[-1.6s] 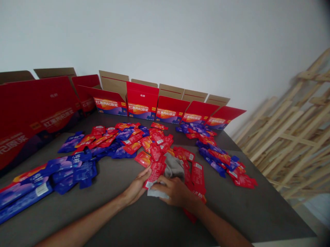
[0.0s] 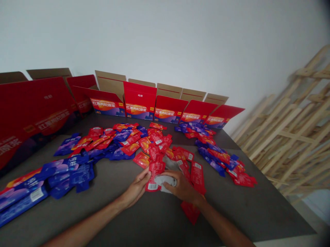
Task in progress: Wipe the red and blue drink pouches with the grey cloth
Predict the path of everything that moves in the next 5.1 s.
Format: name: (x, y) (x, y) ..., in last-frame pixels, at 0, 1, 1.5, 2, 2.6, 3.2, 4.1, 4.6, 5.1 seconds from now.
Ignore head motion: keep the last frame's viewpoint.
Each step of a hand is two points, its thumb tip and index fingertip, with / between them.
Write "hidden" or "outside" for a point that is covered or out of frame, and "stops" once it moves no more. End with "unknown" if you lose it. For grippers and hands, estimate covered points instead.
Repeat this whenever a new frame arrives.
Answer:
grey cloth: (168, 178) (192, 132) (187, 138) (168, 165) (171, 171) (164, 172) (164, 174) (163, 172) (164, 170)
red drink pouch: (142, 160) (142, 160) (142, 160) (147, 162) (151, 179) (152, 183) (149, 176) (150, 178) (152, 184)
left hand: (152, 172)/(156, 163) (148, 169)/(157, 164) (155, 181)/(163, 179) (146, 174)/(149, 159) (151, 183)/(151, 176) (150, 174)/(158, 180) (148, 170)/(157, 180) (149, 171)/(158, 176) (151, 174)/(159, 180)
right hand: (163, 185)/(158, 177) (199, 120)/(199, 121) (190, 128)/(191, 127) (168, 173)/(161, 165) (172, 173)/(170, 167) (160, 188)/(154, 180) (155, 195)/(148, 186) (157, 189)/(151, 180) (164, 178)/(158, 170)

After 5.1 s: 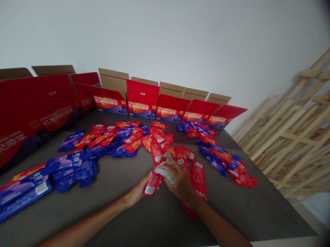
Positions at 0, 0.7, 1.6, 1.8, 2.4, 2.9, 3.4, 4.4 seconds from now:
red drink pouch: (154, 181) (154, 183) (149, 175) (151, 170) (154, 168) (155, 169) (156, 172) (153, 165)
left hand: (153, 172)/(161, 178) (152, 174)/(161, 180) (152, 169)/(157, 169) (154, 169)/(155, 164) (149, 185)/(153, 159) (150, 185)/(154, 161) (150, 189)/(155, 161) (150, 186)/(152, 158)
right hand: (165, 176)/(160, 168) (167, 175)/(162, 166) (173, 169)/(168, 161) (175, 168)/(171, 160) (159, 188)/(152, 179) (160, 188)/(154, 178) (166, 176)/(161, 167) (162, 186)/(155, 177)

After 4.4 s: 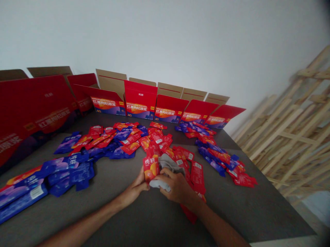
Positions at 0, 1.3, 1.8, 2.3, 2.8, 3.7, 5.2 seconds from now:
grey cloth: (166, 171) (191, 140) (191, 131) (185, 143) (173, 169) (172, 171) (174, 167)
red drink pouch: (151, 167) (195, 126) hidden hidden hidden hidden hidden
red drink pouch: (154, 149) (154, 149) (154, 149) (154, 149) (154, 149) (151, 163) (161, 174)
left hand: (148, 187)/(150, 160) (152, 185)/(155, 163) (151, 183)/(156, 163) (154, 185)/(162, 175) (151, 181)/(160, 178) (155, 170)/(150, 159) (155, 177)/(160, 163)
right hand: (161, 188)/(154, 179) (199, 130)/(200, 130) (200, 120)/(200, 121) unknown

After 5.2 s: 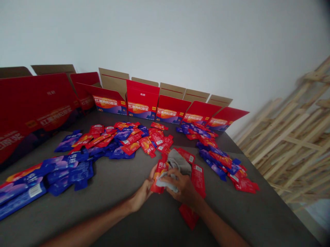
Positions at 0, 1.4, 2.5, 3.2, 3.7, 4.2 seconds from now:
grey cloth: (174, 169) (174, 169) (178, 164) (178, 166) (177, 168) (175, 170)
red drink pouch: (160, 176) (161, 177) (162, 181) (161, 171) (164, 171) (163, 171)
left hand: (155, 179)/(159, 165) (155, 178)/(160, 163) (156, 180)/(166, 169) (163, 179)/(163, 163) (157, 174)/(163, 165) (157, 173)/(164, 165)
right hand: (167, 185)/(162, 179) (166, 186)/(161, 180) (177, 171)/(173, 164) (175, 176)/(170, 170) (170, 180)/(164, 173) (167, 185)/(162, 178)

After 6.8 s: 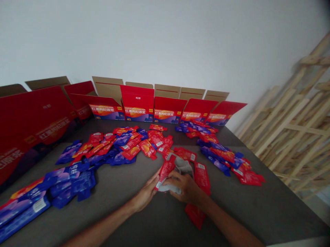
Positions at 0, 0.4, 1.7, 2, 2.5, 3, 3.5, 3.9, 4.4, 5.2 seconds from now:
grey cloth: (176, 173) (180, 167) (183, 176) (194, 148) (189, 152) (183, 158) (176, 165) (174, 173) stops
red drink pouch: (165, 172) (166, 177) (169, 167) (194, 129) hidden hidden hidden hidden hidden hidden
red drink pouch: (131, 153) (131, 153) (131, 153) (131, 153) (131, 153) (131, 153) (131, 153) (131, 153) (131, 153) (143, 157)
left hand: (158, 175)/(164, 167) (159, 177)/(165, 168) (157, 174)/(163, 164) (155, 170)/(162, 164) (154, 170)/(158, 161) (156, 171)/(162, 164) (161, 187)/(170, 189) (141, 164)/(148, 159) (129, 158)/(122, 149) (145, 171)/(149, 163)
right hand: (170, 190)/(163, 184) (174, 179)/(168, 172) (178, 167)/(176, 165) (199, 133)/(200, 135) unknown

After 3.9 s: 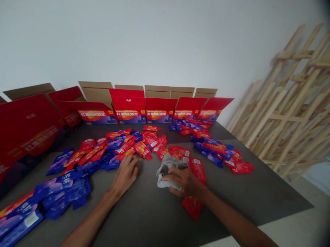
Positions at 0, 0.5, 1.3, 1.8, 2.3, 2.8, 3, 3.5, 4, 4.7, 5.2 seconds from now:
red drink pouch: (125, 154) (125, 154) (138, 159) (139, 167) (157, 179) (160, 181) (157, 178) (156, 177) (159, 180) (160, 182) (158, 178)
left hand: (136, 166)/(144, 160) (124, 161)/(117, 153) (141, 173)/(145, 164) (141, 172)/(134, 159) (152, 175)/(159, 171) (154, 176)/(162, 171) (153, 175)/(162, 173) stops
right hand: (169, 188)/(163, 179) (169, 188)/(162, 180) (168, 189)/(161, 181) (169, 183)/(163, 175) (162, 186)/(159, 179) (166, 176)/(163, 170) (162, 187)/(158, 180) (162, 188)/(158, 181) (167, 175)/(164, 169) (168, 173)/(165, 167) (163, 187)/(159, 180)

